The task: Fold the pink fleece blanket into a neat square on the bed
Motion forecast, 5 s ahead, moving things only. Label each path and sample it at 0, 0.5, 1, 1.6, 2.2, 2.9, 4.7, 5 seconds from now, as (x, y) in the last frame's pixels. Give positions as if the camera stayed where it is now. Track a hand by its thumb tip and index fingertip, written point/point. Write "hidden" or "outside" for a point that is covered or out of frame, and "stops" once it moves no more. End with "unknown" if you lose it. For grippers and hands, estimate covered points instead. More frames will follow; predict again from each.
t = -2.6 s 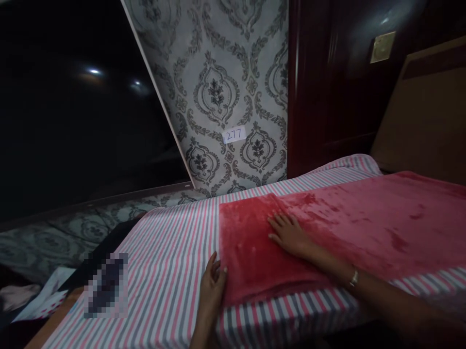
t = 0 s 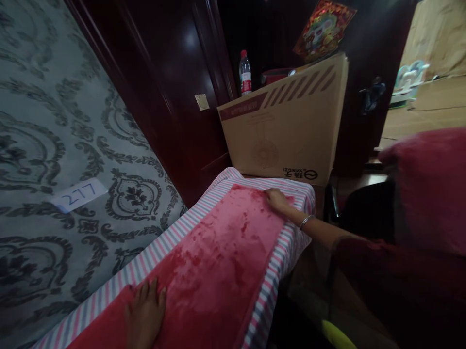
pink fleece blanket: (208, 276) (210, 270) (214, 260) (221, 251) (222, 260) (199, 280) (161, 344) outside
left hand: (160, 290)/(154, 282) (167, 261)/(167, 260) (168, 249)/(170, 254) (171, 247)/(171, 256) (203, 239)/(201, 230) (255, 265)/(258, 245) (192, 239)/(196, 239) (193, 243)/(187, 239)
right hand: (267, 198)/(262, 194) (244, 189)/(242, 185) (235, 184)/(236, 187) (245, 188)/(244, 186) (273, 193)/(271, 193) (276, 197)/(278, 196) (248, 297)/(235, 295) (250, 295)/(229, 286)

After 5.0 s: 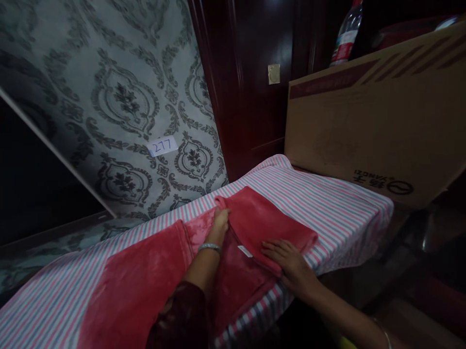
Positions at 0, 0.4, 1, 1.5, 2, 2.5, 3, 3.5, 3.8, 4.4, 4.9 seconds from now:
left hand: (231, 207)/(227, 202) (220, 212)/(215, 208) (217, 211)/(206, 201) (210, 214)/(200, 202) (234, 217)/(224, 208) (235, 218)/(224, 209) unknown
right hand: (275, 267)/(257, 252) (258, 283)/(237, 264) (254, 287)/(234, 267) (248, 291)/(231, 271) (254, 251)/(253, 229) (255, 230)/(251, 222) (235, 209)/(234, 201) (237, 208)/(236, 200) (241, 221)/(238, 211) (245, 255)/(238, 239) (202, 307)/(197, 282)

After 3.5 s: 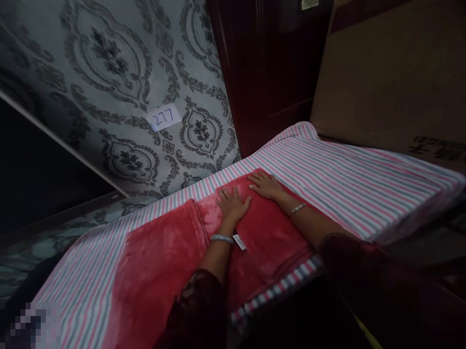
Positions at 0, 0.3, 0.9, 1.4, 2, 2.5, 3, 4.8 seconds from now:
pink fleece blanket: (218, 247) (218, 247) (218, 247) (218, 247) (216, 256) (212, 266) (212, 266) (160, 312)
left hand: (250, 197)/(234, 187) (244, 205)/(238, 192) (233, 207)/(236, 200) (198, 236)/(194, 221) (194, 218)/(202, 213) (212, 209)/(213, 198) (239, 209)/(234, 197) (112, 254)/(136, 246)
right hand: (249, 185)/(248, 176) (255, 200)/(251, 189) (259, 234)/(252, 218) (217, 284)/(211, 259) (207, 308)/(197, 275) (241, 252)/(233, 231) (250, 268)/(241, 244) (130, 262)/(142, 225)

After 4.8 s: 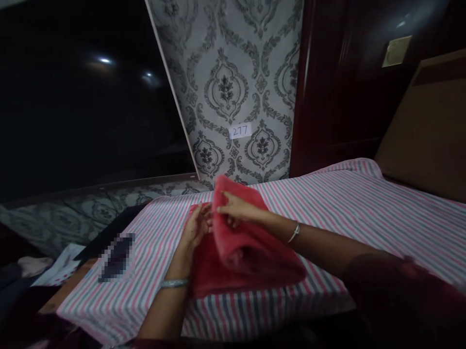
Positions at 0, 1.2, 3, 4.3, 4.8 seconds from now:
pink fleece blanket: (240, 242) (224, 243) (261, 239) (269, 228) (268, 230)
right hand: (216, 211)/(218, 194) (264, 233)/(264, 236) (303, 215)/(305, 208) (324, 238)/(319, 238) (330, 234)/(329, 228)

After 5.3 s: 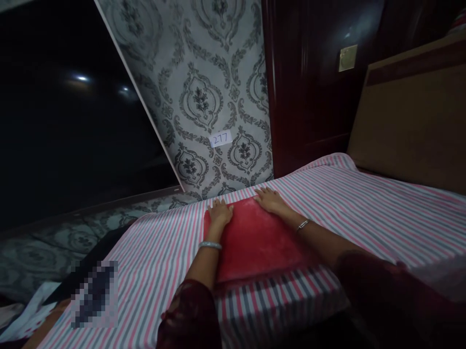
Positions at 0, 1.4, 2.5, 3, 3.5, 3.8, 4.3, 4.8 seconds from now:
left hand: (231, 207)/(224, 202) (223, 215)/(222, 210) (257, 245)/(251, 227) (255, 245)/(248, 228) (231, 257)/(228, 241) (227, 259)/(226, 242) (219, 279)/(225, 256) (214, 280)/(221, 261)
right hand: (256, 197)/(256, 191) (260, 204)/(261, 201) (260, 235)/(255, 222) (264, 236)/(259, 223) (294, 240)/(285, 227) (297, 239)/(287, 226) (315, 259)/(299, 232) (317, 254)/(299, 233)

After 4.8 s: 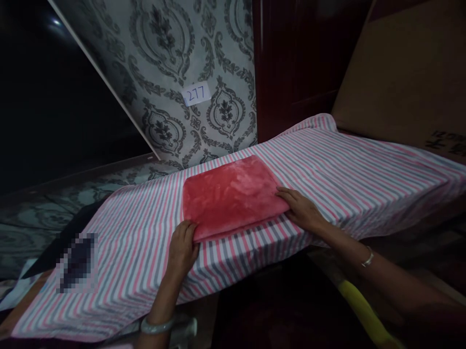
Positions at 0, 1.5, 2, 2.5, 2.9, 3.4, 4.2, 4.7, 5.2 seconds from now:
pink fleece blanket: (233, 197) (243, 218) stops
left hand: (193, 240)/(198, 223) (193, 186)/(189, 190) (193, 189)/(190, 194) (225, 181)/(221, 175) (231, 186)/(224, 179) (205, 184)/(201, 190) (214, 181)/(219, 180) (239, 212)/(238, 196) (238, 208)/(236, 194)
right hand: (287, 208)/(273, 192) (256, 155)/(257, 166) (259, 167)/(261, 168) (234, 178)/(230, 173) (235, 180)/(233, 176) (248, 170)/(249, 172) (236, 178)/(227, 173) (233, 185)/(227, 177) (243, 169)/(243, 163)

